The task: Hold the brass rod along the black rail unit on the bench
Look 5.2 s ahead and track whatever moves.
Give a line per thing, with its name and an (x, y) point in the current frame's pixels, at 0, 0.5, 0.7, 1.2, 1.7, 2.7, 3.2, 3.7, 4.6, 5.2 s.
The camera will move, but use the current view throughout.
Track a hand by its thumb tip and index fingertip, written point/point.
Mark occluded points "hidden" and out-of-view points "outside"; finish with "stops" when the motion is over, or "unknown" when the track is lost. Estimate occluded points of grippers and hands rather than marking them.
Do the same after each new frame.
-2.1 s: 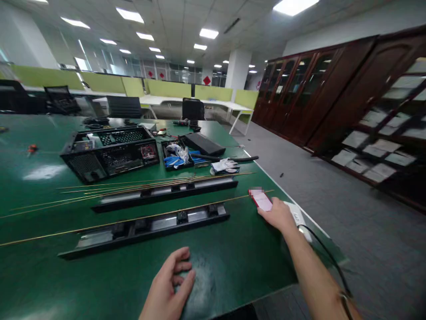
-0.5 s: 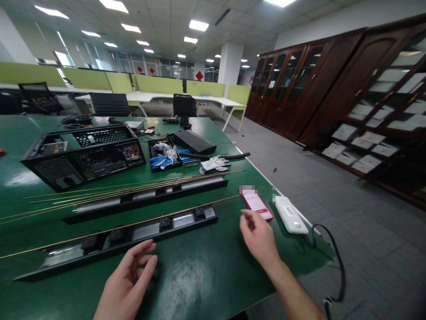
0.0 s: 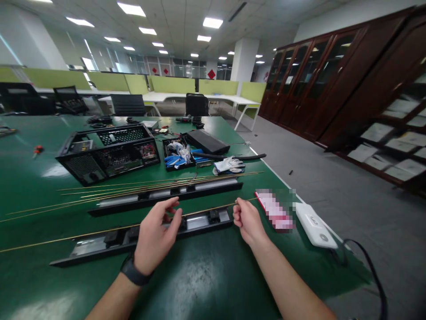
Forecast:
long thin brass rod: (143, 223) (169, 220) (175, 219) (148, 222) (140, 223) (128, 228) (169, 219) (175, 219) (129, 228) (130, 227)
left hand: (179, 211)/(178, 199) (179, 221)/(181, 210) (181, 222)/(185, 210) (183, 224)/(189, 213) stops
right hand: (236, 194)/(239, 203) (256, 190)/(259, 198) (261, 192)/(262, 198) (230, 201)/(232, 207) (229, 201)/(230, 208) (225, 202)/(227, 212) (256, 192)/(259, 202) (260, 191)/(264, 200) (224, 202)/(227, 208) (243, 196)/(247, 203)

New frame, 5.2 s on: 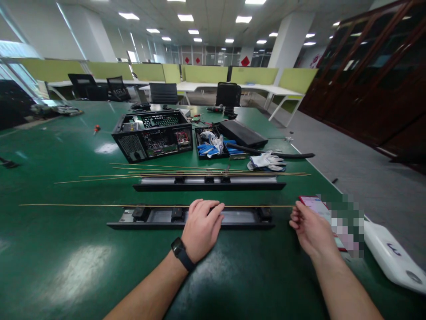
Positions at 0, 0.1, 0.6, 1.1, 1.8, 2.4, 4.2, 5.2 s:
long thin brass rod: (166, 206) (163, 205) (154, 206) (149, 206) (187, 206) (187, 207) (184, 206) (157, 206)
right hand: (290, 199)/(294, 207) (290, 198)/(292, 207) (285, 199)/(281, 207) (276, 201)/(271, 206) unknown

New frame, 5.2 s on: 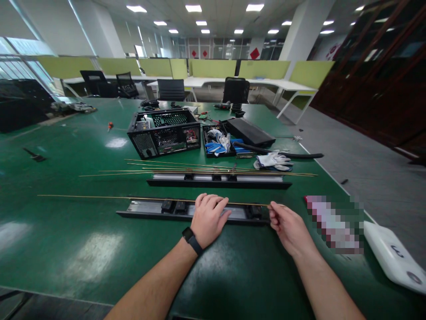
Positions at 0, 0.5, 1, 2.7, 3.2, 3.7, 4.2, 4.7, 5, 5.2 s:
long thin brass rod: (170, 200) (196, 201) (201, 201) (169, 200) (201, 202) (187, 200) (169, 199) stops
left hand: (229, 211)/(230, 201) (224, 207)/(226, 199) (227, 209)/(227, 200) (226, 209)/(227, 199) (226, 209)/(226, 199) (226, 209)/(226, 199) (229, 211)/(227, 198) (180, 210)/(176, 190) (169, 207)/(171, 196) (166, 207)/(169, 196)
right hand: (270, 202)/(269, 207) (320, 202)/(326, 207) (328, 200)/(333, 205) (293, 200)/(296, 210) unknown

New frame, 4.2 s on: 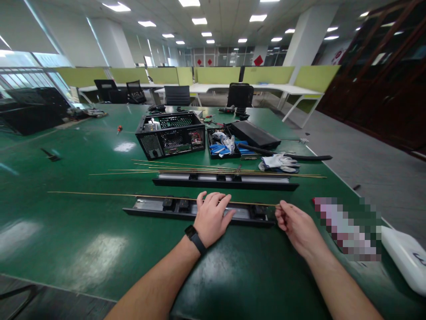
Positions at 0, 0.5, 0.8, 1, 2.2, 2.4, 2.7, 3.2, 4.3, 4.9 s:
left hand: (233, 211)/(232, 197) (184, 209)/(180, 189) (173, 206)/(176, 195) (171, 206)/(174, 195) (187, 210)/(191, 197) (198, 213)/(202, 192) (220, 212)/(224, 201) (250, 240)/(255, 224) (263, 242)/(253, 211) (262, 240)/(253, 212)
right hand: (279, 200)/(277, 208) (279, 200)/(277, 208) (279, 200)/(276, 208) (279, 201)/(277, 208) (279, 200)/(277, 208) (279, 201)/(278, 209) (280, 201)/(278, 209) (281, 200)/(278, 208) (298, 200)/(299, 209) (297, 198)/(294, 208)

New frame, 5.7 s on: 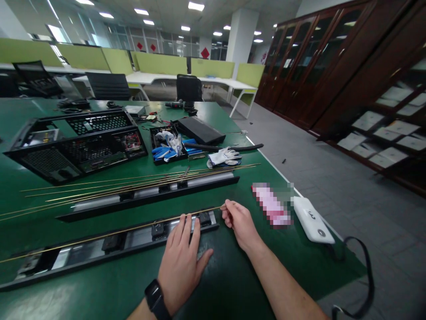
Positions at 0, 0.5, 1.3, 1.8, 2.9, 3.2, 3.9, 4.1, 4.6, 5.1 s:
long thin brass rod: (120, 231) (133, 229) (127, 228) (86, 240) (148, 224) (113, 232) (81, 241) (71, 243) (123, 228) (148, 222)
left hand: (208, 248)/(200, 221) (207, 249)/(200, 221) (208, 249)/(200, 222) (208, 247)/(201, 221) (213, 249)/(202, 219) (214, 249)/(202, 219) (196, 237)/(191, 215) (193, 236)/(190, 216) (188, 238)/(191, 221) (182, 237)/(192, 224)

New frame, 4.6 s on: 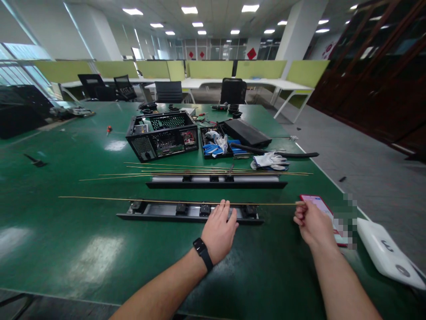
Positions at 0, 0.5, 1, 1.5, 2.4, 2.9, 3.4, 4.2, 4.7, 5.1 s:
long thin brass rod: (183, 202) (199, 203) (171, 203) (170, 202) (173, 203) (195, 203) (194, 204) (167, 201) (178, 203) (180, 203)
left hand: (234, 224)/(236, 211) (227, 222)/(236, 214) (236, 224)/(242, 216) (212, 227)/(213, 212) (214, 216)/(207, 202) (214, 215)/(209, 205) (215, 215)/(209, 205) (215, 215)/(210, 205) (184, 221)/(182, 217) (150, 210)/(147, 208)
right hand: (302, 197)/(300, 203) (309, 196)/(310, 203) (279, 199)/(274, 205) (279, 200)/(275, 206) (283, 200)/(279, 206) (311, 195)/(311, 203) (303, 197)/(303, 204) (273, 201)/(269, 209) (286, 201)/(284, 208) (287, 201)/(285, 208)

